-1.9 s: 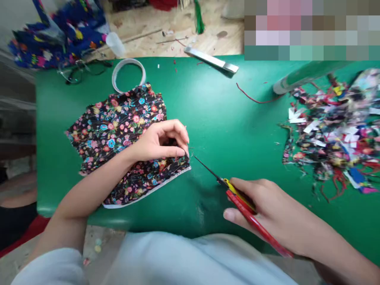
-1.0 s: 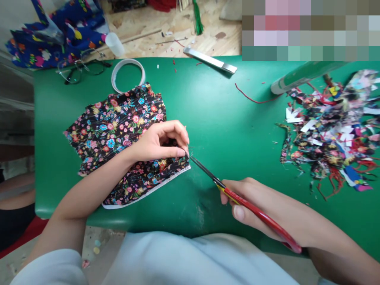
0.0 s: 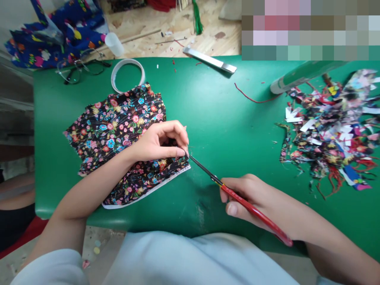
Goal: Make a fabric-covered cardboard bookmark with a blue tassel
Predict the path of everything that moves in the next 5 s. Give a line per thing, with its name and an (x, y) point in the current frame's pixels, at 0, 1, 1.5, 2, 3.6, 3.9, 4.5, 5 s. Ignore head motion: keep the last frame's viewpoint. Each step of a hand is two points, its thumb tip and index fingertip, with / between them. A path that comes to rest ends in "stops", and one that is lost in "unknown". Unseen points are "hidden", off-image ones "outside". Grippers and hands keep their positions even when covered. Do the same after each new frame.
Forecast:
red and yellow handled scissors: (234, 196) (236, 187) (256, 164) (246, 157) (251, 148) (261, 143) (261, 144) (257, 147)
black floral fabric piece: (122, 139) (122, 139) (114, 146) (109, 166) (84, 162) (49, 178) stops
blue cartoon print fabric: (57, 38) (57, 38) (57, 38) (57, 38) (57, 38) (57, 38) (61, 63) (67, 108)
left hand: (188, 155)/(185, 144) (187, 155)/(184, 145) (187, 154)/(183, 144) (190, 160)/(188, 151) (109, 170)/(115, 151) (61, 153)/(74, 135) unknown
right hand: (218, 207)/(230, 208) (219, 200)/(243, 200) (233, 174)/(254, 178) (228, 157)/(252, 160) (245, 152)/(258, 138) (257, 147)/(268, 137) (255, 146)/(265, 134) (252, 150)/(263, 138)

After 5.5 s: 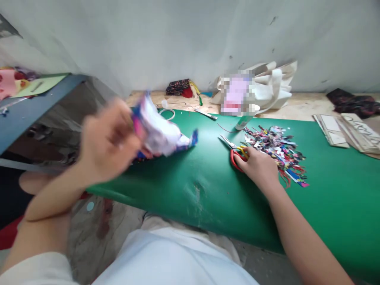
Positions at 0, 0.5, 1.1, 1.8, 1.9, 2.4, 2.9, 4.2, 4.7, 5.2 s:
blue cartoon print fabric: (159, 133) (161, 160) (165, 155) (168, 158) (166, 158) (170, 158) (172, 159) (168, 158) (161, 155) (158, 150)
left hand: (152, 148)/(151, 147) (213, 211)/(210, 216) (179, 177)/(178, 167) (126, 152)/(126, 151) (124, 153)/(123, 150) (124, 154)/(121, 148) (123, 151)/(120, 147) (140, 157)/(139, 153) (158, 191)/(162, 167) (144, 179)/(155, 160)
right hand: (234, 154)/(242, 154) (237, 154)/(242, 149) (238, 154)/(242, 148) (228, 201)/(226, 202) (230, 202)/(225, 201) (234, 218)/(225, 221) (230, 228)/(222, 228) (209, 212)/(204, 213) (189, 200)/(188, 200) (160, 222)/(162, 198)

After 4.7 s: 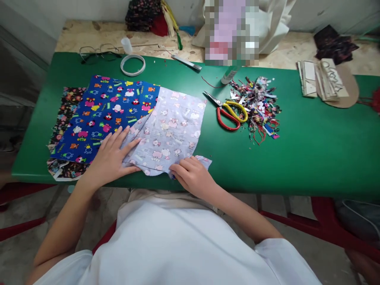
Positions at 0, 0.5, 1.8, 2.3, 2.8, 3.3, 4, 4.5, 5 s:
blue cartoon print fabric: (135, 125) (129, 119) (122, 118) (121, 121) stops
cardboard strip with bear picture and black scribbles: (334, 78) (334, 78) (334, 78) (334, 78) (335, 74) (337, 75) (340, 74) (284, 80) (190, 109)
left hand: (139, 166)/(139, 139) (117, 158)/(127, 132) (182, 140)/(190, 123) (189, 138)/(197, 122) (188, 139)/(197, 122) (187, 139)/(196, 123) (187, 139)/(196, 123) (187, 130)/(193, 115) (176, 105)/(178, 104)
right hand: (173, 169)/(172, 170) (144, 198)/(143, 173) (131, 206)/(118, 180) (286, 97)/(289, 90) (327, 87)/(338, 79) (325, 93)/(345, 78) (340, 84)/(348, 79) (300, 78)/(297, 73) (199, 108)/(194, 109)

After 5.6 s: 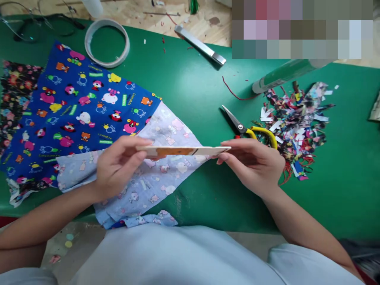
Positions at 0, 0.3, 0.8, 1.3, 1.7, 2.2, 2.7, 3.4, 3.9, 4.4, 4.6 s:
cardboard strip with bear picture and black scribbles: (185, 150) (181, 180) (181, 174) (183, 171) (184, 170) (184, 169) (184, 169) (185, 168) (180, 168) stops
left hand: (145, 156)/(154, 144) (152, 209)/(165, 221) (154, 204)/(173, 206) (159, 196)/(173, 202) (160, 195)/(171, 202) (163, 193)/(166, 197) (162, 192)/(168, 191) (163, 193)/(169, 191) (153, 200)/(166, 189) (155, 190)/(165, 184) (155, 189)/(165, 184)
right hand: (218, 153)/(217, 145) (209, 156)/(206, 158) (208, 157)/(201, 158) (210, 158)/(210, 157) (210, 158)/(211, 158) (210, 158)/(211, 159) (212, 159)/(212, 159) (209, 162)/(209, 153) (203, 169)/(202, 152) (200, 167)/(201, 152) (200, 167)/(200, 153)

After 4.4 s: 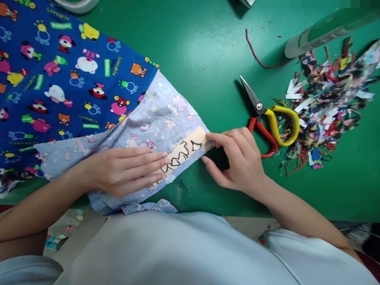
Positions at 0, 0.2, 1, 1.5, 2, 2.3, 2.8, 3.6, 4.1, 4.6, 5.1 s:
right hand: (204, 155)/(207, 138) (204, 155)/(206, 139) (201, 156)/(204, 138) (194, 181)/(183, 172) (184, 183)/(180, 174) (187, 175)/(181, 170) (180, 173)/(177, 169) (185, 173)/(184, 171) (183, 165)/(179, 165) (185, 167)/(180, 169) (182, 167)/(177, 167)

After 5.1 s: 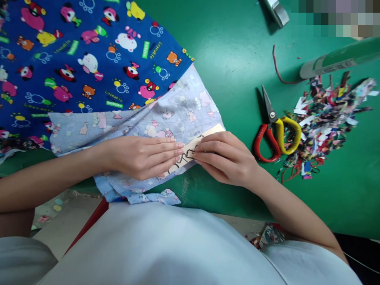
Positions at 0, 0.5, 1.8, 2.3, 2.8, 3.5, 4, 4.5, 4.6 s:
left hand: (167, 170)/(180, 163) (168, 169)/(179, 162) (170, 168)/(177, 157) (167, 164)/(174, 157) (167, 163)/(175, 159) (171, 175)/(175, 169) (169, 170)/(172, 164) (169, 170)/(176, 164) (168, 170)/(176, 164)
right hand: (197, 159)/(194, 158) (195, 160)/(193, 145) (203, 162)/(207, 165) (191, 168)/(191, 167) (185, 157)/(187, 156) (186, 156)/(187, 157) (185, 156)/(187, 156) (200, 154)/(204, 148) (205, 150)/(211, 145)

